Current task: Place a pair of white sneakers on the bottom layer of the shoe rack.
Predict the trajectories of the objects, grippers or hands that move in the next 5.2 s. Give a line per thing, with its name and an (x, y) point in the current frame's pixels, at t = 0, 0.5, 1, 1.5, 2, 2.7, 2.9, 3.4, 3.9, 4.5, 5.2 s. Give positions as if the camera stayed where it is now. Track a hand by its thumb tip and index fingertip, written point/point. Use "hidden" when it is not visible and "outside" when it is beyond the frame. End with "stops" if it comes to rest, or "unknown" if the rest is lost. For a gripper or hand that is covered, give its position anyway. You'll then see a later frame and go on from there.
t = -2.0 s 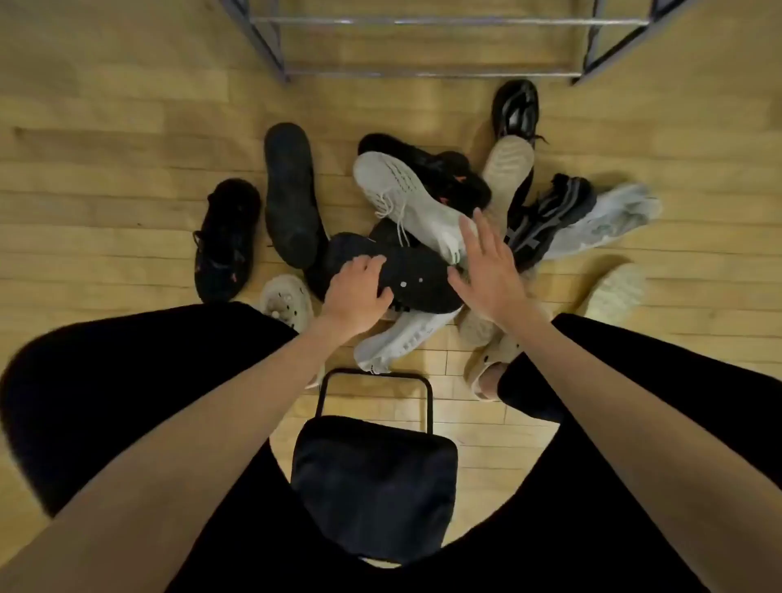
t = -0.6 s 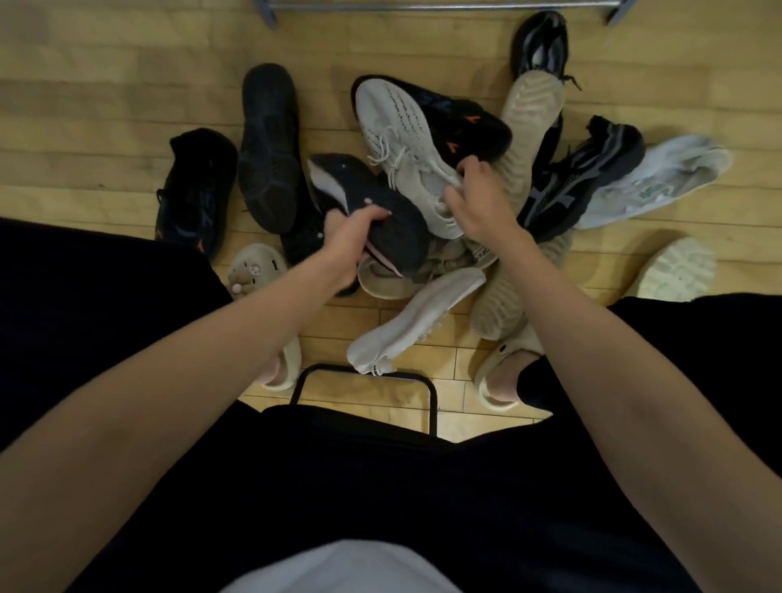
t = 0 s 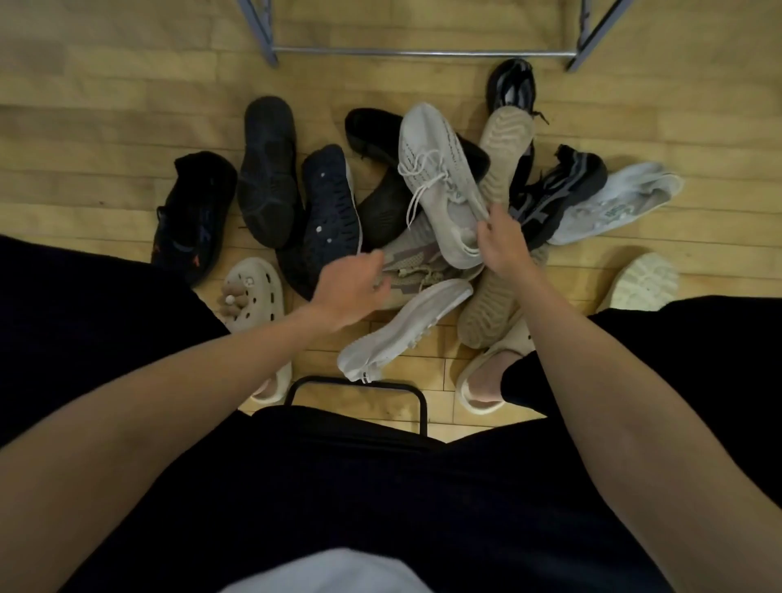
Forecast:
white knit sneaker with green heel stripe: (442, 183) (441, 183) (441, 188) (506, 166) (503, 184) (561, 165) (503, 167) (335, 180) (334, 208) (334, 211) (326, 204)
white sneaker with black heel label: (403, 330) (406, 331) (376, 257) (317, 216) (316, 205) stops
white sneaker with black heel label: hidden hidden hidden (417, 227) (417, 227) (417, 227) (417, 227) (417, 227) (417, 227) (397, 240) (454, 250)
beige and grey sneaker: (422, 263) (422, 263) (422, 263) (422, 263) (422, 263) (422, 263) (422, 263) (422, 263) (421, 318) (431, 335) (431, 335)
left hand: (390, 273)/(375, 273) (400, 325)/(384, 329) (367, 254)/(362, 262) (302, 209)/(295, 214) (412, 286)/(403, 238) (449, 171)/(450, 183) (448, 150)/(453, 169) (316, 133)/(316, 128) (325, 164)/(329, 152) (322, 169)/(324, 154) (311, 161)/(322, 163)
right hand: (481, 220)/(482, 225) (469, 221)/(474, 222) (473, 222)/(474, 221) (528, 198)/(516, 216) (514, 221)/(509, 239) (536, 206)/(504, 205) (482, 208)/(456, 212) (417, 250)/(422, 228) (421, 311)/(417, 321) (359, 268)/(381, 282) (454, 281)/(472, 278)

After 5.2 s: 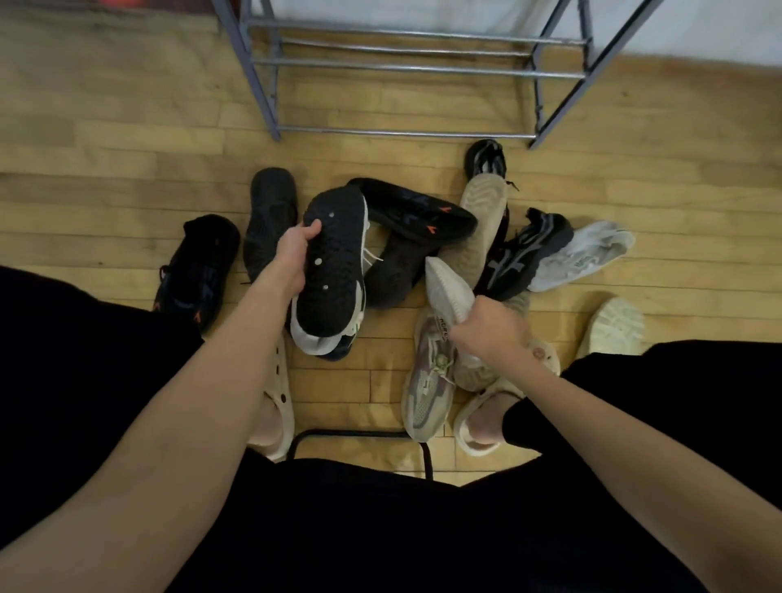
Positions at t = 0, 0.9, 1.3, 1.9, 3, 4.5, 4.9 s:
white knit sneaker with green heel stripe: (332, 260) (282, 258) (254, 282) (244, 282) (244, 284) (320, 269) (276, 250)
black sneaker with green marks: (346, 336) (346, 336) (346, 336) (346, 336) (298, 266) (446, 272) (464, 254)
white sneaker with black heel label: (320, 333) (320, 333) (292, 276) (374, 223) (409, 235) stops
white sneaker with black heel label: (452, 300) (386, 338) stops
left hand: (323, 225)/(331, 225) (267, 225)/(283, 232) (232, 248)/(252, 252) (215, 251)/(236, 252) (203, 255)/(232, 270) (323, 274)/(339, 262) (277, 263)/(290, 250)
right hand: (454, 327)/(471, 324) (388, 332)/(375, 302) (310, 304)/(363, 275) (419, 220)/(427, 220) (349, 304)/(298, 238) (391, 309)/(456, 276) (427, 297)/(485, 264)

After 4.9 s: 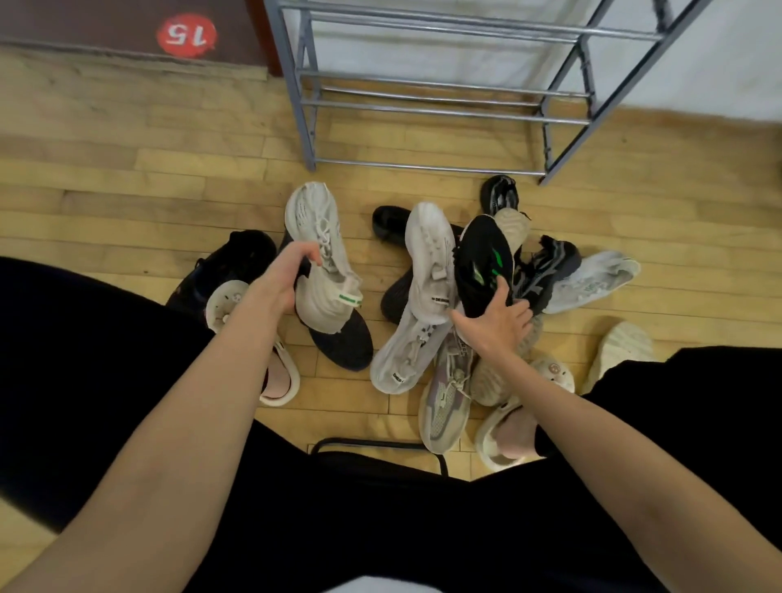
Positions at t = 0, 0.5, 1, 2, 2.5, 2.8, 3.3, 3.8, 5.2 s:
white knit sneaker with green heel stripe: (321, 257) (284, 269) (245, 278) (254, 274) (286, 268) (306, 257) (468, 252) (544, 257) (419, 243)
white knit sneaker with green heel stripe: (593, 280) (593, 280) (593, 280) (593, 280) (593, 280) (593, 280) (593, 280) (594, 280) (482, 274)
black sneaker with green marks: (342, 335) (342, 335) (333, 320) (371, 267) (384, 290) (383, 272) (374, 265) stops
black sneaker with red heel tab: (300, 227) (300, 227) (300, 227) (291, 242) stops
left hand: (323, 268)/(333, 258) (278, 290)/(263, 279) (260, 306)/(249, 292) (263, 304)/(261, 296) (287, 301)/(284, 290) (300, 291)/(302, 280) (428, 281)/(434, 269) (497, 282)/(490, 270) (394, 264)/(389, 252)
right hand: (450, 309)/(503, 280) (459, 320)/(494, 284) (333, 360)/(350, 301) (391, 255)/(387, 268) (385, 235)/(398, 267) (402, 246)/(412, 228) (541, 320)/(553, 315) (587, 309)/(587, 286) (482, 267)/(476, 264)

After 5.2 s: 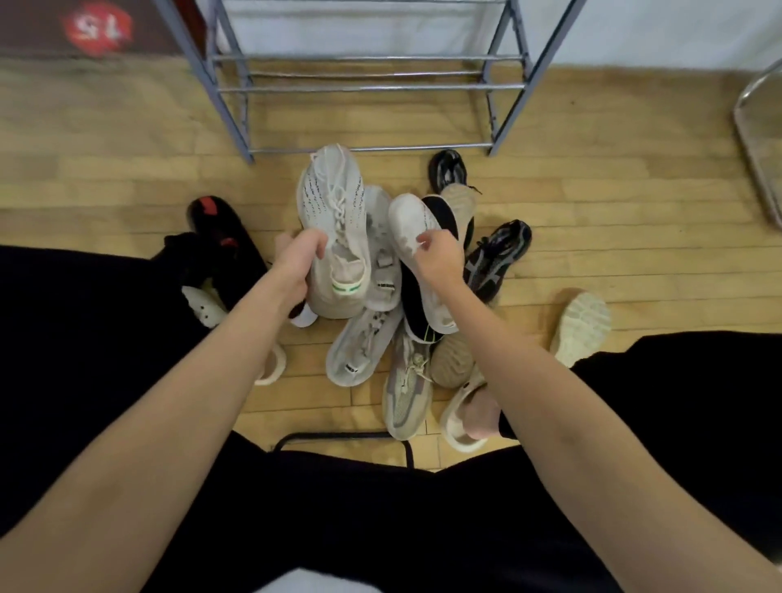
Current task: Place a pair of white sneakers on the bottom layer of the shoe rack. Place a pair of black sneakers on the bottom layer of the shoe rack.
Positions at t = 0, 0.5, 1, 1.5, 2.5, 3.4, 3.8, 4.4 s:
white knit sneaker with green heel stripe: (334, 230) (323, 253) (320, 192) (293, 144) (278, 106) stops
white knit sneaker with green heel stripe: (423, 254) (424, 255) (411, 179) (358, 123) (319, 100) (323, 107) stops
black sneaker with green marks: (425, 284) (425, 284) (425, 284) (425, 284) (425, 284) (430, 262) (430, 260) (438, 262)
black sneaker with green marks: (299, 308) (299, 308) (299, 308) (299, 308) (299, 308) (325, 235) (328, 240) (318, 232)
left hand: (322, 254)/(319, 241) (307, 275)/(323, 263) (304, 213)/(313, 198) (278, 153)/(283, 153) (274, 138)/(269, 135) (328, 283)/(293, 252) (322, 308)/(301, 268) (311, 287)/(284, 263)
right hand: (422, 248)/(418, 245) (416, 313)/(462, 259) (401, 210)/(434, 204) (345, 142)/(383, 139) (323, 144)/(333, 136) (413, 287)/(459, 241) (394, 316)/(440, 264) (418, 310)/(445, 256)

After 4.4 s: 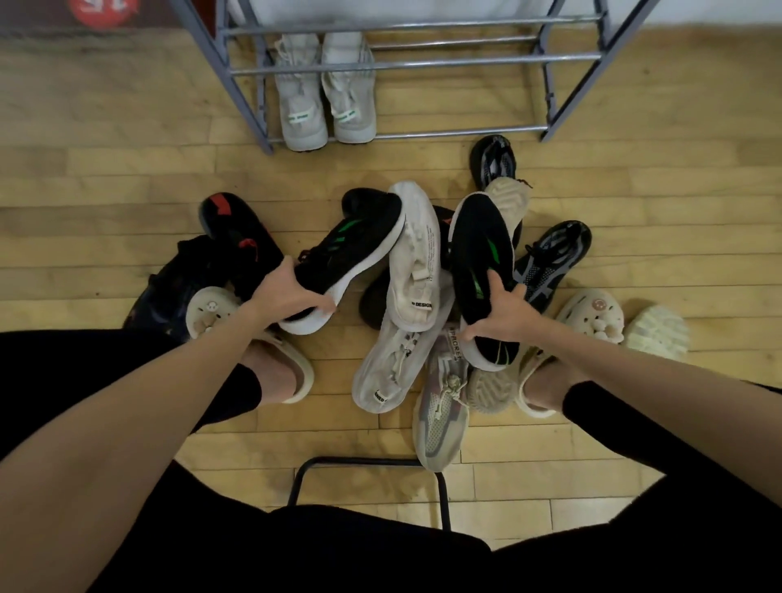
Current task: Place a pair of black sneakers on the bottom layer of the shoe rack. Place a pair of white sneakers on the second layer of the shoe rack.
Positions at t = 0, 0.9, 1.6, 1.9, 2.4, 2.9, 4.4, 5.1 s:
black sneaker with green marks: (484, 279) (539, 112) (519, 67) (520, 71) (522, 88) stops
black sneaker with green marks: (346, 257) (440, 115) (457, 69) (456, 74) (451, 94) stops
white sneaker with black heel label: (414, 257) (414, 257) (414, 257) (414, 257) (414, 257) (410, 247) (641, 69) (586, 81)
white sneaker with black heel label: (397, 355) (397, 355) (397, 355) (397, 355) (397, 355) (393, 357) (433, 97) (442, 73)
left hand: (337, 306)/(306, 276) (449, 149)/(403, 129) (471, 109)/(421, 93) (460, 123)/(425, 100) (403, 221)/(385, 212) (386, 383)/(357, 345) (390, 112)/(398, 136) (409, 71)/(407, 96)
right hand: (459, 335)/(491, 269) (523, 141)/(552, 118) (503, 108)/(530, 79) (511, 127)/(532, 95) (483, 235)/(489, 204) (381, 292)/(445, 256) (594, 139)/(675, 85) (578, 143)/(642, 81)

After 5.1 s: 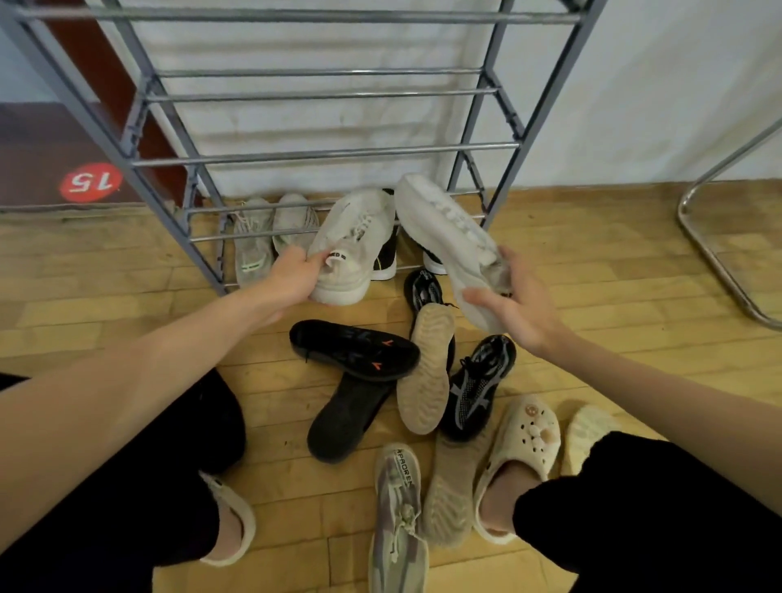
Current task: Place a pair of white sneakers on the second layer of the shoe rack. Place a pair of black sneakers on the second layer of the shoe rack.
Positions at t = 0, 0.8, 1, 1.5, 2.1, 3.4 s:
white sneaker with black heel label: (455, 248) (452, 168) (448, 178) (454, 209) stops
white sneaker with black heel label: (353, 245) (401, 174) (398, 183) (392, 207) stops
black sneaker with orange marks: (354, 350) (354, 350) (354, 350) (354, 350) (354, 350) (335, 382)
left hand: (330, 243)/(332, 257) (405, 197)/(402, 195) (390, 203)/(384, 203) (355, 302)/(361, 293) (355, 444)/(350, 416) (293, 411)/(254, 361)
right hand: (461, 288)/(499, 243) (444, 194)/(480, 171) (448, 203)/(470, 179) (430, 335)/(437, 311) (414, 416)/(444, 378) (391, 358)/(388, 358)

